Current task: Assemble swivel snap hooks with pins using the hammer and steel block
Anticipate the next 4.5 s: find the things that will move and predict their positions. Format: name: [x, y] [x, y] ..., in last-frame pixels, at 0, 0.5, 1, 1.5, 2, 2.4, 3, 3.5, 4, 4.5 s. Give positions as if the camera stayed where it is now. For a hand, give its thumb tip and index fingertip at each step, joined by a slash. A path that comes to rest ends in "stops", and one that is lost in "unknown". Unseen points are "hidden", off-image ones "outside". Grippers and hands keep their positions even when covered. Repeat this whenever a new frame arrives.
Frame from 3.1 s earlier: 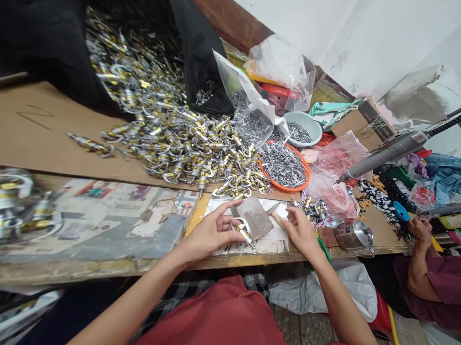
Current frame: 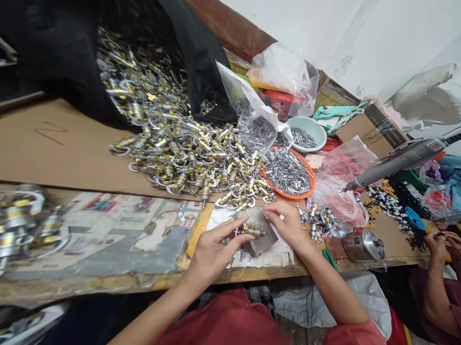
silver and gold swivel snap hook: [249, 230] [248, 237] [253, 241] [254, 243] [249, 247] stops
left hand: [250, 234]/[251, 220] [247, 238]/[255, 233] [250, 241]/[252, 241] [249, 242]/[253, 247] [250, 237]/[250, 233] [250, 243]/[245, 215] [249, 243]/[242, 209] stops
right hand: [267, 207]/[262, 209] [256, 235]/[248, 236] [261, 257]/[252, 251] [265, 257]/[252, 254] [254, 253]/[248, 249] [276, 214]/[271, 213] [294, 183]/[288, 181] [261, 240]/[250, 244] [255, 237]/[251, 241] [252, 241]/[249, 245]

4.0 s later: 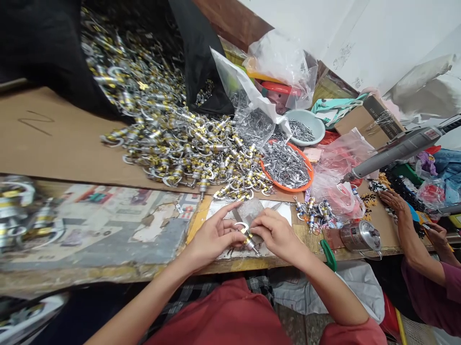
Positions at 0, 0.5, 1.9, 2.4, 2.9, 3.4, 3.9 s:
wooden-handled hammer: hidden hidden [284, 245] [283, 250] [291, 231] [301, 243] [301, 243]
left hand: [248, 234]/[242, 204] [248, 234]/[242, 204] [247, 234]/[240, 204] [248, 235]/[240, 204] [245, 232]/[245, 233] [247, 232]/[251, 232] [248, 232]/[250, 213]
right hand: [254, 228]/[250, 232] [251, 232]/[248, 236] [287, 252]/[273, 233] [289, 255]/[277, 234] [289, 207]/[284, 205] [291, 178]/[287, 180] [257, 227]/[248, 232]

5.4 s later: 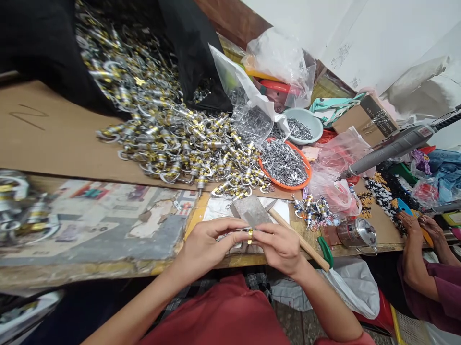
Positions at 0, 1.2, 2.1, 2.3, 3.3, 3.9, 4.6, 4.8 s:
wooden-handled hammer: [297, 237] [297, 237] hidden hidden [284, 227] [278, 245] [287, 226] [299, 240]
left hand: [247, 236]/[250, 230] [247, 236]/[246, 203] [246, 236]/[247, 203] [247, 235]/[247, 203] [247, 236]/[247, 203] [246, 236]/[244, 202] [246, 234]/[244, 234] [246, 234]/[247, 234]
right hand: [261, 239]/[250, 236] [275, 190]/[272, 189] [249, 223]/[243, 224] [252, 220]/[245, 218] [284, 227]/[285, 218] [287, 248]/[274, 228] [283, 207]/[279, 202] [283, 178]/[282, 177]

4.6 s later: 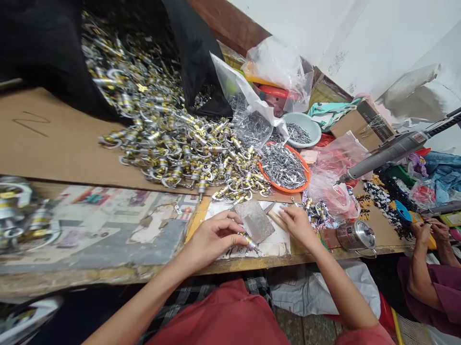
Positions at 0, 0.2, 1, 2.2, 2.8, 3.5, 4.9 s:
wooden-handled hammer: [287, 229] [300, 243] [300, 243] [300, 243] [300, 243] [300, 243] [292, 229]
left hand: [247, 238]/[245, 238] [247, 238]/[247, 238] [247, 236]/[251, 221] [246, 236]/[248, 245] [249, 239]/[242, 207] stops
right hand: [283, 210]/[279, 206] [283, 181]/[282, 180] [259, 228]/[247, 232] [262, 251]/[248, 246] [252, 244]/[248, 239] [287, 177]/[282, 175] [288, 232]/[288, 225]

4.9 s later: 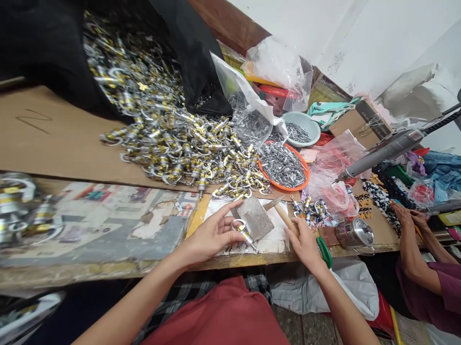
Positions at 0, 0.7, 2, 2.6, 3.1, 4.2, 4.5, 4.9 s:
wooden-handled hammer: [291, 226] [280, 246] [293, 237] stops
silver and gold swivel snap hook: [245, 233] [244, 234] [69, 200] stops
silver and gold swivel snap hook: hidden hidden hidden [222, 188] [245, 218] [244, 225] [249, 226] [248, 229]
left hand: [247, 235]/[244, 204] [247, 235]/[244, 203] [221, 190]/[226, 187] [228, 191]/[230, 178] [239, 222]/[247, 199] [243, 227]/[241, 206] [244, 225]/[246, 224] [246, 229]/[248, 234]
right hand: [288, 230]/[287, 223] [290, 253]/[276, 233] [289, 183]/[288, 177] [287, 171]/[286, 169] [259, 211]/[249, 212] [257, 221]/[248, 218] [254, 231]/[250, 221] [259, 245]/[249, 243]

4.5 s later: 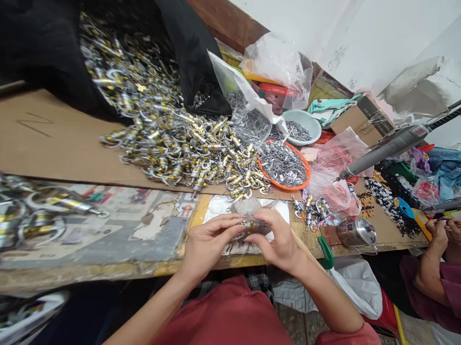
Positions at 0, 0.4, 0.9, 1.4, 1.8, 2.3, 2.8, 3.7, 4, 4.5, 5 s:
wooden-handled hammer: [298, 241] [298, 241] [298, 241] [298, 241] [298, 241] [298, 241] [298, 241] hidden hidden hidden [275, 222]
silver and gold swivel snap hook: [249, 226] [248, 230] [248, 236] [247, 236] [242, 243] [245, 237] stops
left hand: [244, 226]/[246, 224] [245, 230]/[248, 235] [246, 232]/[250, 239] [242, 235]/[249, 240] [245, 231]/[246, 228] [243, 234]/[238, 204] [246, 234]/[239, 200] stops
right hand: [254, 231]/[249, 222] [259, 245]/[249, 243] [262, 243]/[246, 238] [262, 247]/[246, 244] [249, 251]/[243, 245] [274, 199]/[269, 197] [286, 175]/[281, 173] [263, 228]/[252, 233] [251, 230]/[248, 231] [248, 229]/[242, 232] [270, 214]/[266, 212]

